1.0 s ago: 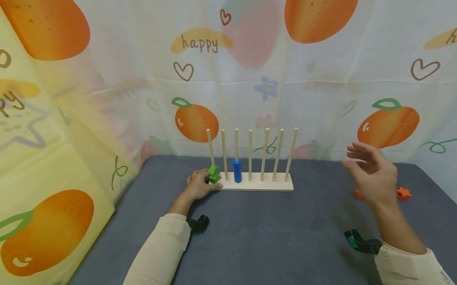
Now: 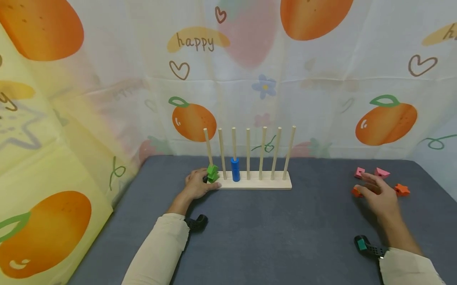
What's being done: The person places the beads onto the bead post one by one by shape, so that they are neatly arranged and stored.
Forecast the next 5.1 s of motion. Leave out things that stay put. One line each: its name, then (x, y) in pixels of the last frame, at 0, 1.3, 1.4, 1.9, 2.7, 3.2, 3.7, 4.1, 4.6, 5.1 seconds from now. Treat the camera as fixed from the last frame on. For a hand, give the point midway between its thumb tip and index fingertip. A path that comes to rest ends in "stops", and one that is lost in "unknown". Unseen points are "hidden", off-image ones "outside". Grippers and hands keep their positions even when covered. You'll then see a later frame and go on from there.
orange star bead: (357, 192) (354, 171) (352, 168) (349, 153) (311, 122) (288, 115) (269, 115) (264, 120) (264, 127) (264, 133)
right hand: (353, 179) (346, 170) (345, 169) (342, 153) (304, 125) (279, 118) (260, 118) (256, 121) (257, 128) (259, 131)

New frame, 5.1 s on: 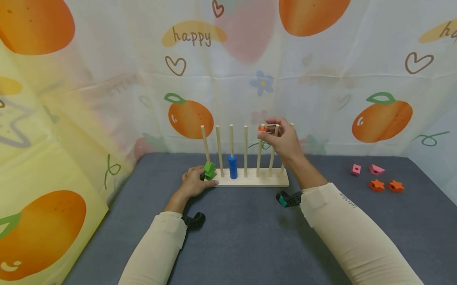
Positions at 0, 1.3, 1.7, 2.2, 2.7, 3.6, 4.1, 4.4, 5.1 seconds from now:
orange star bead: (262, 130) (258, 167) (257, 172) stops
orange star bead: (377, 185) (377, 185) (377, 185) (377, 185) (377, 185) (377, 185) (377, 185) (376, 185) (373, 176)
right hand: (257, 129) (253, 164) (253, 169) (261, 168) (283, 159) (374, 155) (374, 172) (374, 177) (366, 173)

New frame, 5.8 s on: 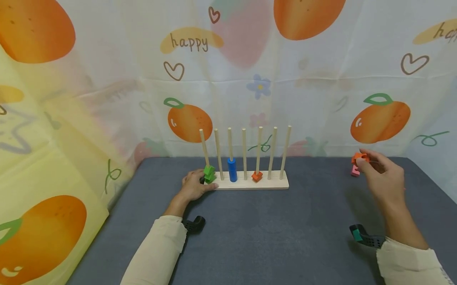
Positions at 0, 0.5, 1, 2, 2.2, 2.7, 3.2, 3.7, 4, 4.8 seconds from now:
orange star bead: (361, 159) (343, 139) (308, 120) (262, 120) (260, 125) (259, 136) (258, 148) (257, 160) (257, 168) (257, 170)
right hand: (353, 155) (338, 137) (302, 119) (256, 118) (253, 121) (256, 130) (255, 143) (253, 157) (252, 165) (261, 165)

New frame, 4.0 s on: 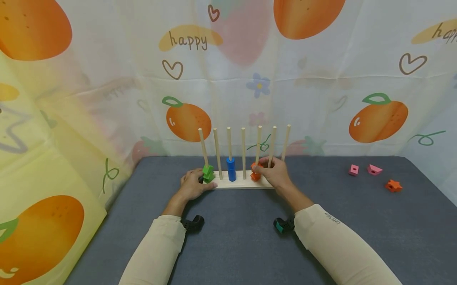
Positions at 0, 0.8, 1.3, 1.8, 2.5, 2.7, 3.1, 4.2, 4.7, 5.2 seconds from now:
orange star bead: (393, 186) (393, 186) (393, 186) (393, 186) (393, 186) (393, 186) (393, 186) (393, 185) (390, 184) (394, 164)
right hand: (251, 164) (260, 164) (273, 163) (306, 158) (374, 144) (400, 141) (409, 153) (399, 180) (385, 181) (383, 158)

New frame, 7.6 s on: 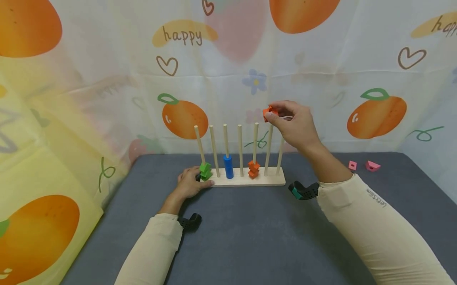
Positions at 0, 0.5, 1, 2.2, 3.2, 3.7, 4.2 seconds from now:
orange star bead: (270, 113) (258, 118) (256, 130) (254, 158) stops
right hand: (262, 111) (249, 116) (250, 125) (250, 149) (285, 142) (338, 134) (349, 152)

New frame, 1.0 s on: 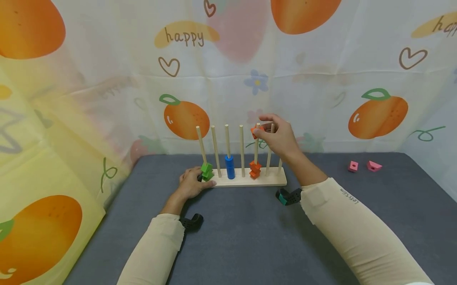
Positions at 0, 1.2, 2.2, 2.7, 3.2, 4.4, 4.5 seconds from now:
orange star bead: (257, 131) (255, 158) stops
pink square bead: (353, 166) (353, 166) (353, 166) (353, 166) (353, 166) (355, 154) (353, 152)
right hand: (251, 125) (252, 149) (286, 142) (339, 134) (350, 152) (341, 151) (341, 149)

